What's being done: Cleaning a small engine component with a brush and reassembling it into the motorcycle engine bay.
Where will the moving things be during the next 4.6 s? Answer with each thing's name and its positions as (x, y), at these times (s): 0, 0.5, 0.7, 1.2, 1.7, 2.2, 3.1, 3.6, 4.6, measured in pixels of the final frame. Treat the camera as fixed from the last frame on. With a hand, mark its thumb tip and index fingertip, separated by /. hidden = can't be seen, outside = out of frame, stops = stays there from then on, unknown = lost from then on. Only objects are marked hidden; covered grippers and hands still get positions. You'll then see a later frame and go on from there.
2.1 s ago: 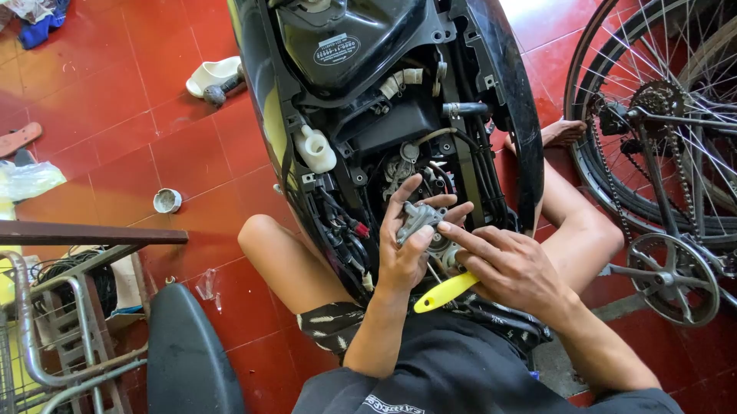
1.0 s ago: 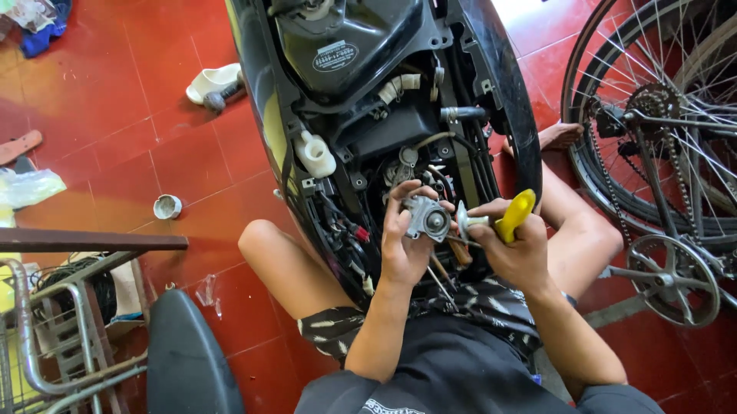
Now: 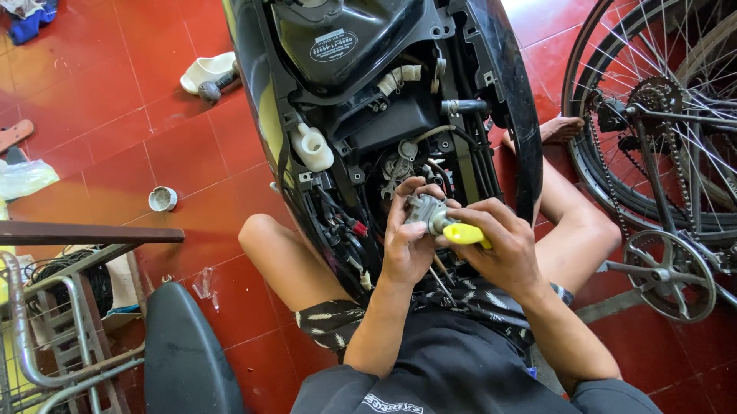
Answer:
yellow-handled paintbrush: (466, 235) (470, 251) (472, 248) (477, 250) (476, 256) (473, 265) (465, 280) (484, 255) (479, 262)
metal valve cap with spout: (441, 221) (437, 229) (439, 226) (440, 228) (441, 230) (439, 231) (439, 235) (431, 227) (435, 236)
left hand: (419, 224)/(418, 182) (419, 229)/(419, 185) (419, 230)/(419, 186) (420, 234)/(416, 189) (422, 235)/(416, 190) (426, 241)/(413, 195) (426, 241)/(413, 202) (417, 228)/(404, 198) (423, 241)/(404, 208)
right hand: (449, 234)/(450, 212) (449, 242)/(448, 220) (452, 239)/(452, 219) (447, 239)/(449, 222) (449, 242)/(454, 227) (445, 246)/(449, 233) (450, 245)/(445, 238) (441, 247)/(452, 225) (437, 252)/(453, 225)

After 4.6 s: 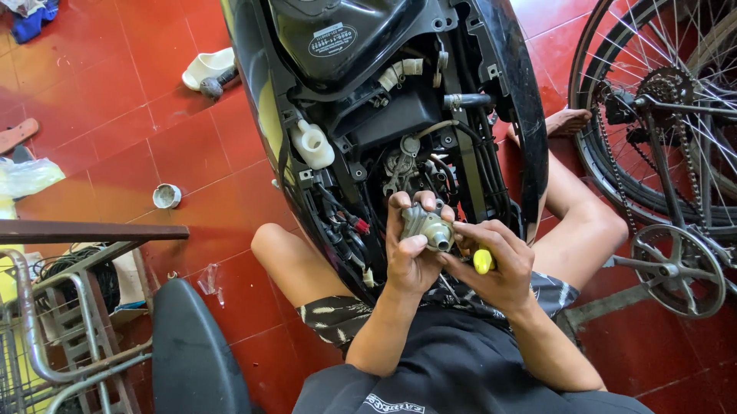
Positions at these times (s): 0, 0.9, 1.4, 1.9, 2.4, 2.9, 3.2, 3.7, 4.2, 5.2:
yellow-handled paintbrush: (483, 261) (470, 254) (483, 255) (466, 250) (501, 231) (480, 203) (467, 222) (460, 208) (466, 207) (486, 207)
grey metal valve body: (419, 222) (416, 218) (416, 215) (416, 212) (408, 205) (389, 204) (390, 209) (409, 201) (415, 198) (393, 203)
metal valve cap with spout: (438, 235) (434, 226) (432, 223) (435, 219) (426, 210) (407, 208) (406, 216) (424, 202) (431, 205) (385, 212)
left hand: (426, 240)/(406, 206) (425, 232)/(404, 201) (421, 224)/(399, 205) (427, 222)/(405, 197) (419, 212)/(395, 196) (398, 209)/(374, 191) (397, 218)/(375, 192) (392, 201)/(395, 184) (421, 204)/(404, 182) (373, 210)/(376, 179)
right hand: (440, 251)/(456, 224) (437, 243)/(453, 218) (441, 242)/(454, 219) (436, 239)/(445, 225) (466, 228)/(458, 215) (457, 200)/(449, 198) (428, 227)/(426, 213) (427, 221)/(434, 188) (430, 220)/(441, 195) (480, 202)/(460, 203)

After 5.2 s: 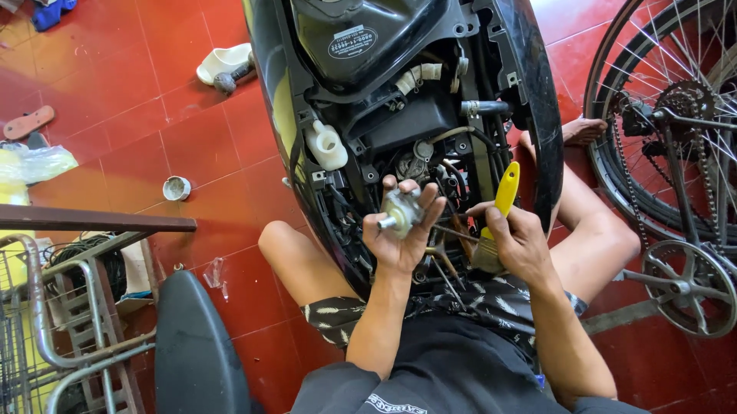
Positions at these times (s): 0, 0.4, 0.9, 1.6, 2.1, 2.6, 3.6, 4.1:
yellow-handled paintbrush: (497, 216) (508, 219) (507, 222) (504, 242) (471, 260) (484, 267) (455, 253) (448, 258)
grey metal valve body: (403, 208) (398, 204) (412, 213) (412, 212) (424, 208) (422, 208) (379, 207) (384, 204)
metal valve cap with spout: (395, 217) (384, 211) (414, 206) (412, 204) (426, 204) (426, 205) (391, 209) (396, 206)
left hand: (383, 215)/(387, 183) (363, 213)/(381, 180) (403, 202)/(402, 185) (402, 202)/(397, 190) (418, 204)/(411, 188) (416, 203)/(408, 189) (383, 209)/(363, 192) (387, 205)/(372, 192)
right hand: (492, 211)/(471, 212) (492, 218)/(481, 206) (488, 216)/(498, 206) (484, 234)/(498, 227) (447, 255)/(455, 245) (464, 259)/(474, 248) (450, 276)/(451, 243) (469, 298)/(449, 252)

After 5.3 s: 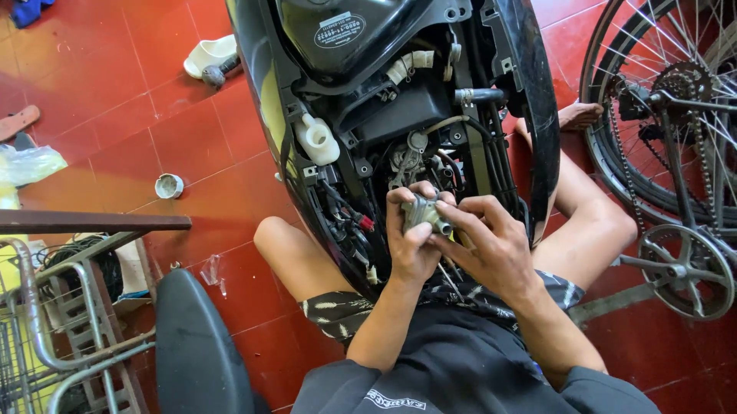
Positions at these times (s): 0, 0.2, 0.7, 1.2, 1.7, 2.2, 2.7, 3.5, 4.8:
grey metal valve body: (417, 214) (414, 207) (396, 198) (384, 201) (388, 218) (419, 240) (431, 249) stops
metal valve cap with spout: (435, 221) (432, 212) (412, 202) (402, 205) (404, 223) (430, 242) (438, 249) (439, 244) (444, 243)
black plastic cover: hidden hidden hidden outside (447, 181) (449, 210) (441, 221) (441, 216) (429, 215)
left hand: (429, 222)/(412, 201) (428, 216)/(409, 197) (404, 204)/(386, 186) (393, 207)/(378, 189) (399, 222)/(389, 196) (429, 242)/(424, 192) (429, 236)/(437, 198) (436, 229)/(439, 200) (411, 235)/(428, 218)
right hand: (435, 232)/(440, 206) (430, 226)/(432, 200) outside outside (480, 181)/(475, 188) (478, 221)/(477, 221) (478, 229)/(471, 226) (473, 231)/(468, 224) (459, 257)/(453, 254)

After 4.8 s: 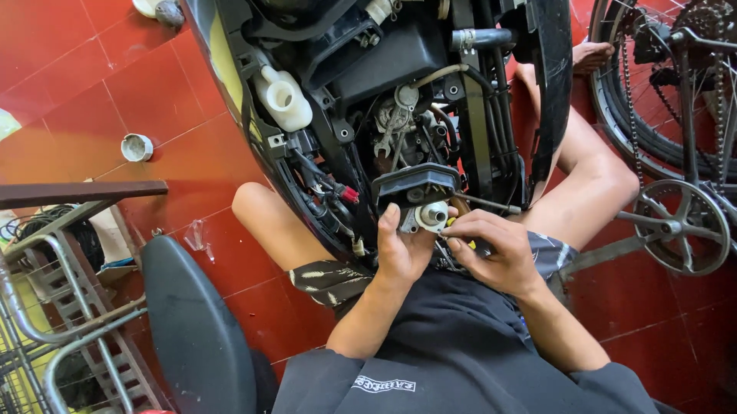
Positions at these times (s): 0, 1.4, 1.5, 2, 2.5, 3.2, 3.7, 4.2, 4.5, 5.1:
grey metal valve body: (418, 219) (418, 192) (419, 193) (425, 200) (428, 205) (435, 204) (437, 201) (432, 199) (430, 204) (437, 208)
metal valve cap with spout: (433, 215) (432, 185) (433, 187) (441, 193) (443, 199) (447, 201) (446, 197) (444, 195) (444, 201) (451, 213)
black plastic cover: (417, 184) (412, 153) (413, 153) (419, 162) (422, 169) (434, 168) stops
left hand: (397, 207)/(415, 187) (395, 177)/(412, 177) (395, 177)/(411, 176) (406, 191)/(417, 173) (409, 196)/(410, 171) (420, 191)/(424, 164) (424, 188)/(421, 162) (416, 181)/(426, 163) (406, 185)/(421, 168) (399, 189)/(447, 182)
right hand: (449, 238)/(442, 234) (444, 212)/(439, 199) (448, 207)/(439, 200) (443, 215)/(446, 205) (450, 224)/(450, 210) (485, 201)/(461, 171) (496, 181)/(465, 160) (479, 177)/(469, 164) (484, 207)/(480, 204) (494, 213)/(496, 207)

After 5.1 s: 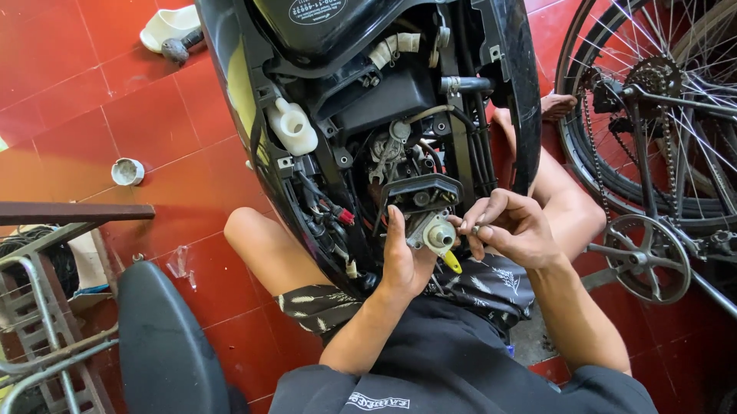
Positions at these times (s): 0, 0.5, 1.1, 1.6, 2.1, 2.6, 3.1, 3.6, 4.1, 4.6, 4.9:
small metal screw: (473, 228) (453, 227) hidden hidden hidden hidden hidden hidden hidden hidden hidden
left hand: (393, 211)/(436, 206) (395, 205)/(431, 191) (399, 209)/(413, 192) (400, 206)/(415, 192) (403, 209)/(416, 193) (399, 204)/(413, 187) (415, 214)/(419, 193) (413, 219)/(417, 198) (399, 205)/(425, 201) (404, 208)/(432, 201) (403, 208)/(434, 197)
right hand: (480, 231)/(482, 226) (454, 222)/(452, 222) (445, 223)/(444, 217) (453, 221)/(448, 215) (453, 221)/(448, 222) (455, 221)/(448, 222) (453, 226)/(455, 224) (450, 224)/(463, 223) (456, 226)/(453, 223) stops

